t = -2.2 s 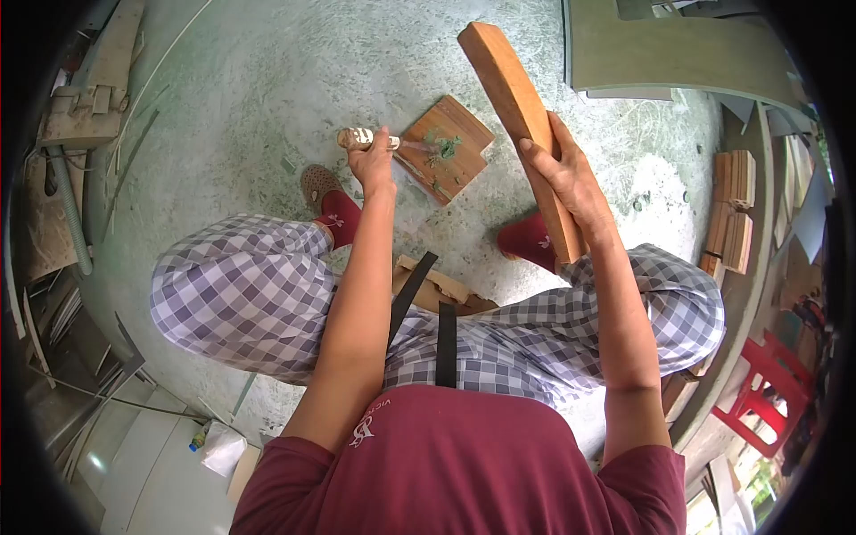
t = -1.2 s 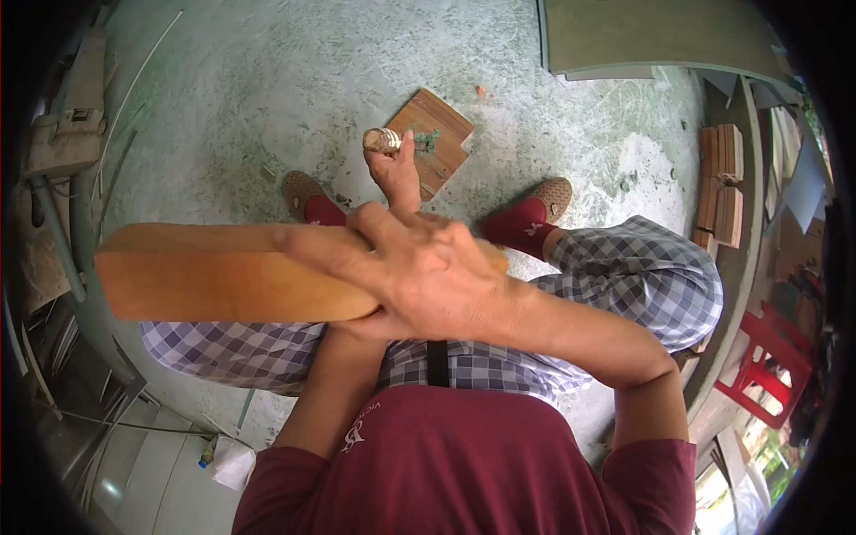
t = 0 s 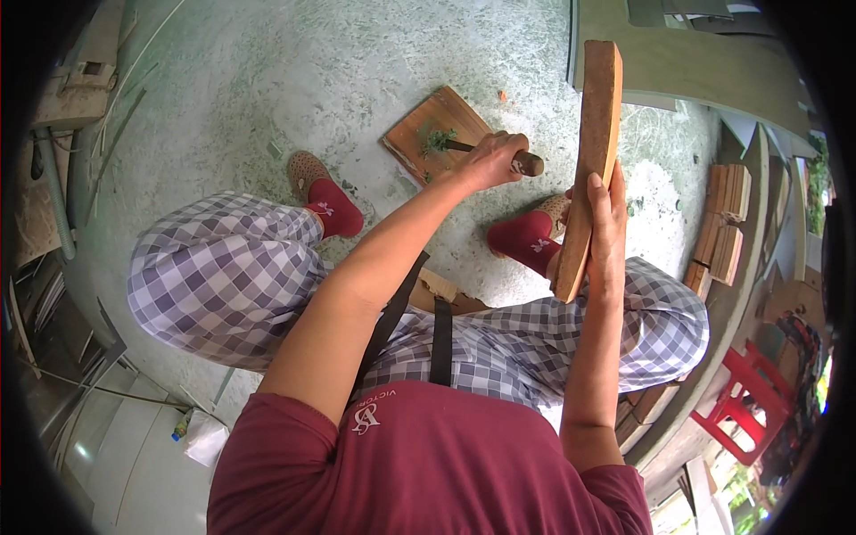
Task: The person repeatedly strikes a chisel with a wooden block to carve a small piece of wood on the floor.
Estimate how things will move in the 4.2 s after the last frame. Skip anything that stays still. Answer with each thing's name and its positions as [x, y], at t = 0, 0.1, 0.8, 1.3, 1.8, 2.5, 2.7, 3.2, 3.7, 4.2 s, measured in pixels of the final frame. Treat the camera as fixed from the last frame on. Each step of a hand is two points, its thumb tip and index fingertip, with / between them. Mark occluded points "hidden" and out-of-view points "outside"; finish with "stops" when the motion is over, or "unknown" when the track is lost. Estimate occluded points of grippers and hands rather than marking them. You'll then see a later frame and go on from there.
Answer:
long curved wooden block: [597, 160] [592, 162] [531, 201] [529, 194] [554, 198] [548, 196] [549, 198] [544, 198] stops
chisel with banded wooden handle: [492, 155] [490, 154] [485, 151] [478, 143] [341, 96] [416, 93] [464, 119] [460, 113] [429, 97] [436, 97]
small notched wooden board: [436, 136] [436, 136] [436, 136] [436, 136] [436, 136] [453, 159] [457, 163] [460, 162] [443, 133] [443, 133]
left hand: [518, 171]/[521, 149] [516, 171]/[520, 151] [517, 165]/[515, 146] [506, 153]/[501, 139] [360, 75]/[349, 75] [439, 87]/[430, 82] [488, 118]/[481, 112] [482, 112]/[472, 107] [450, 86]/[436, 82] [457, 92]/[441, 84]
right hand: [596, 176]/[604, 159] [591, 177]/[597, 159] [518, 217]/[538, 201] [521, 209]/[527, 191] [552, 203]/[550, 194] [547, 202]/[545, 196] [549, 205]/[547, 198] [542, 206]/[543, 199] [542, 203]/[540, 196] [540, 202]/[535, 194]

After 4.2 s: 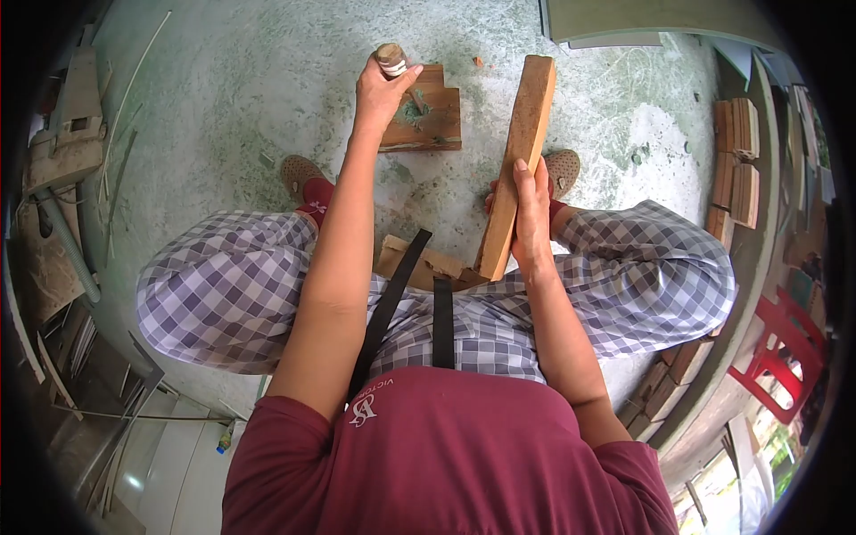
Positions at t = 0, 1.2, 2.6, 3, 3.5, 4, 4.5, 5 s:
long curved wooden block: [523, 155] [549, 102] [535, 104] [530, 107] [532, 107] [461, 99] [494, 105] [528, 95]
chisel with banded wooden handle: [399, 76] [427, 84] [460, 137] [436, 100] [396, 84] [404, 83] [413, 83] [440, 94]
left hand: [418, 66]/[402, 62] [449, 87]/[435, 66] [490, 160]/[495, 149] [457, 101]/[437, 84] [418, 72]/[399, 71] [454, 91]/[433, 73] [440, 85]/[421, 72] [467, 103]/[448, 87]
right hand: [521, 161]/[519, 154] [531, 107]/[586, 64] [528, 111]/[551, 101] [521, 116]/[541, 106] [521, 120]/[550, 106] [452, 140]/[498, 86] [475, 130]/[529, 91] [488, 126]/[566, 81]

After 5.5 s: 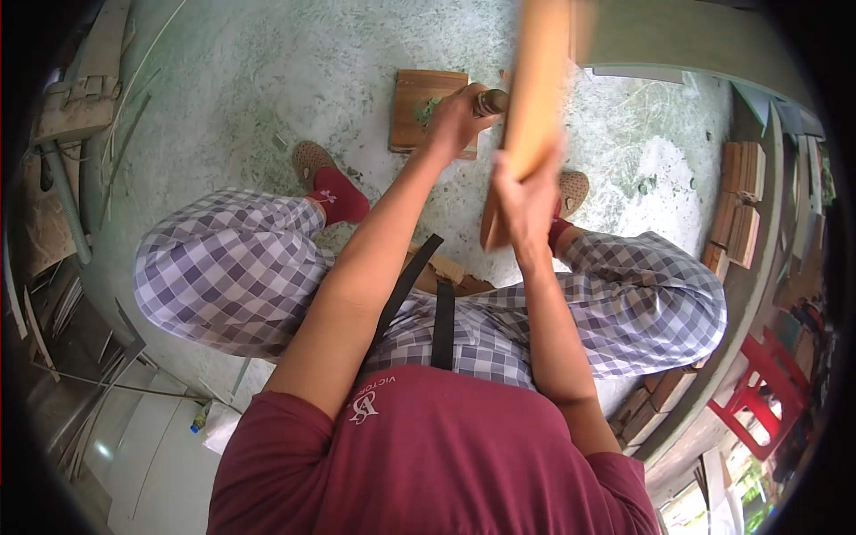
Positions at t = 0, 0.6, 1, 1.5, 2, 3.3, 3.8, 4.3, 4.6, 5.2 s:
long curved wooden block: [532, 120] [531, 142] [551, 138] [556, 134] [549, 134] [575, 135] [566, 136] [587, 128] [515, 129] [601, 130]
chisel with banded wooden handle: [471, 107] [470, 128] [465, 123] [398, 91] [390, 111] [455, 94] [459, 107] [479, 118] [484, 118] [492, 119]
small notched wooden board: [432, 114] [432, 114] [432, 114] [432, 114] [447, 124] [473, 129] stops
left hand: [498, 114]/[486, 93] [492, 142]/[492, 120] [488, 140]/[484, 114] [421, 82]/[401, 81] [400, 89]/[386, 93] [484, 94]/[463, 90] [485, 112]/[466, 99] [500, 126]/[482, 104] [503, 126]/[491, 104] [511, 126]/[502, 105]
right hand: [498, 151]/[554, 127] [516, 154]/[545, 141] [544, 142]/[558, 137] [548, 137]/[564, 133] [542, 137]/[558, 132] [570, 134]/[585, 133] [560, 136]/[579, 133] [574, 134]/[605, 121] [496, 165]/[551, 132] [551, 160]/[620, 135]

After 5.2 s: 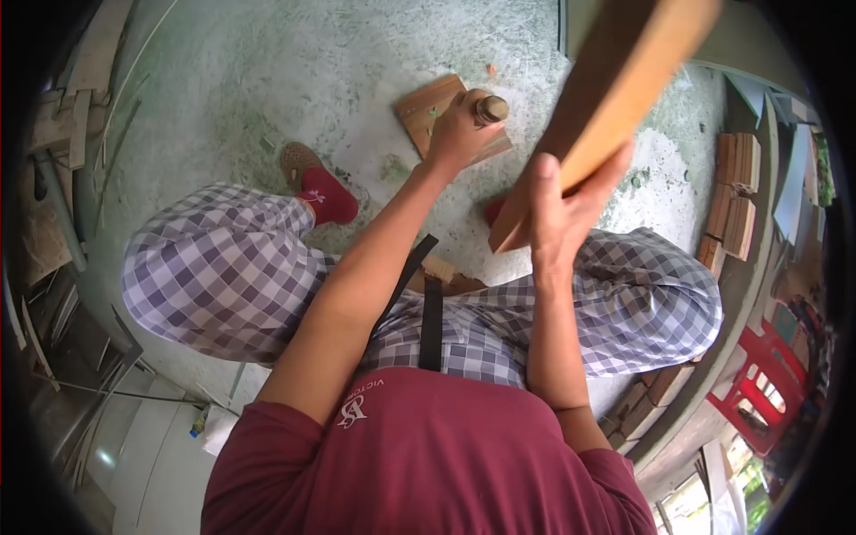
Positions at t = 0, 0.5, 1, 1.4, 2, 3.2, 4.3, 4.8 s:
long curved wooden block: [588, 123] [596, 129] [567, 134] [574, 137] [560, 137] [526, 126] [581, 139] [577, 138]
chisel with banded wooden handle: [479, 115] [485, 117] [491, 143] [439, 95] [447, 105] [470, 118] [493, 141] [424, 100]
left hand: [499, 121]/[489, 100] [505, 124]/[494, 100] [508, 162]/[508, 136] [462, 98]/[443, 87] [458, 107]/[450, 97] [486, 132]/[487, 109] [501, 162]/[510, 135] [449, 90]/[434, 91]
right hand: [536, 155]/[609, 128] [523, 162]/[606, 153] [547, 149]/[581, 142] [560, 147]/[583, 142] [549, 142]/[567, 137] [488, 165]/[562, 121] [571, 148]/[589, 139] [565, 148]/[589, 138]

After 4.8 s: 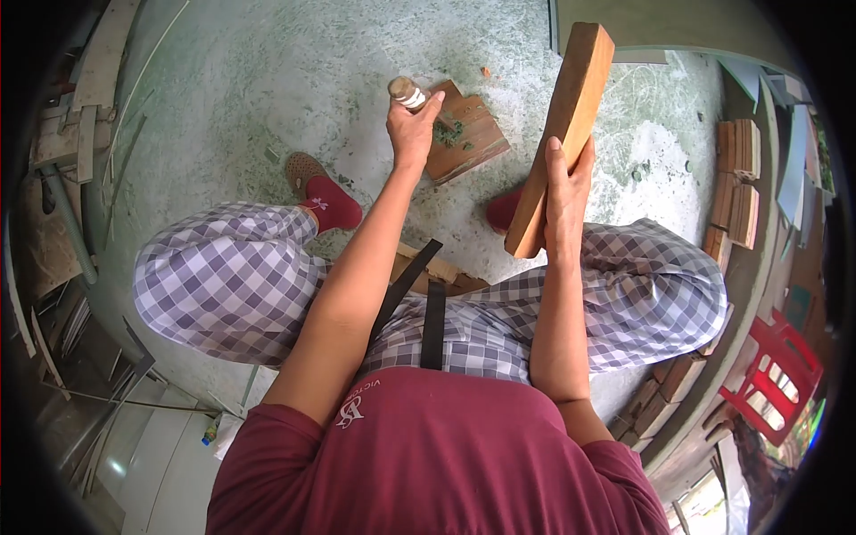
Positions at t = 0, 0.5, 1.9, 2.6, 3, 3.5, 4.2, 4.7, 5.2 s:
long curved wooden block: [566, 131] [557, 132] [496, 128] [563, 132] [548, 131] [546, 131] [550, 130] [496, 158] [517, 130]
chisel with banded wooden handle: [417, 104] [430, 107] [454, 114] [441, 103] [417, 98] [441, 107] [452, 111] [465, 113] [458, 120]
left hand: [441, 94]/[427, 95] [455, 102]/[438, 98] [479, 114]/[467, 108] [460, 102]/[442, 91] [436, 88]/[422, 81] [460, 109]/[450, 93] [468, 119]/[469, 106] [480, 127]/[475, 98] [469, 127]/[463, 117]
right hand: [554, 142]/[580, 131] [539, 143]/[572, 130] [471, 161]/[525, 109] [552, 138]/[579, 130] [540, 138]/[567, 129] [538, 138]/[560, 130] [528, 138]/[574, 115] [465, 169]/[522, 116] [477, 139]/[549, 87]

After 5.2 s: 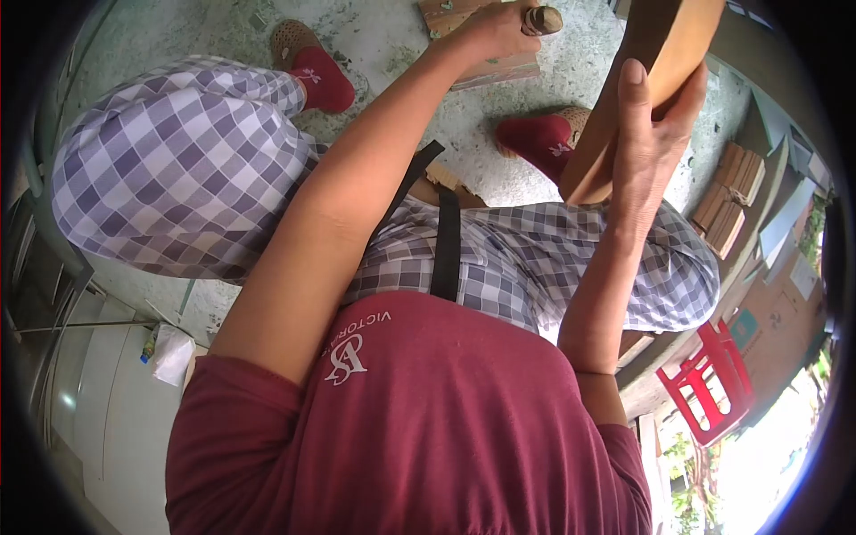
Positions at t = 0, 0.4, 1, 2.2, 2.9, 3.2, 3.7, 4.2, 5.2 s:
long curved wooden block: [651, 70] [694, 72] [630, 97] [615, 90] [610, 48] outside outside [504, 26] [634, 52]
chisel with banded wooden handle: [524, 25] [528, 28] [525, 98] outside [438, 5] [452, 8] [465, 16] [444, 15] [406, 16]
left hand: [539, 37]/[528, 24] [542, 43]/[533, 22] [540, 120]/[546, 110] outside [470, 2]/outside [482, 8]/outside [494, 18]/[462, 4] [500, 24]/[473, 5] [424, 5]/[398, 8]
right hand: [626, 56]/[684, 51] [675, 56]/[734, 65] [623, 99]/[639, 98] [610, 94]/[621, 93] [578, 54]/[629, 16] outside [527, 46]/outside [536, 75]/outside [627, 60]/[648, 45]

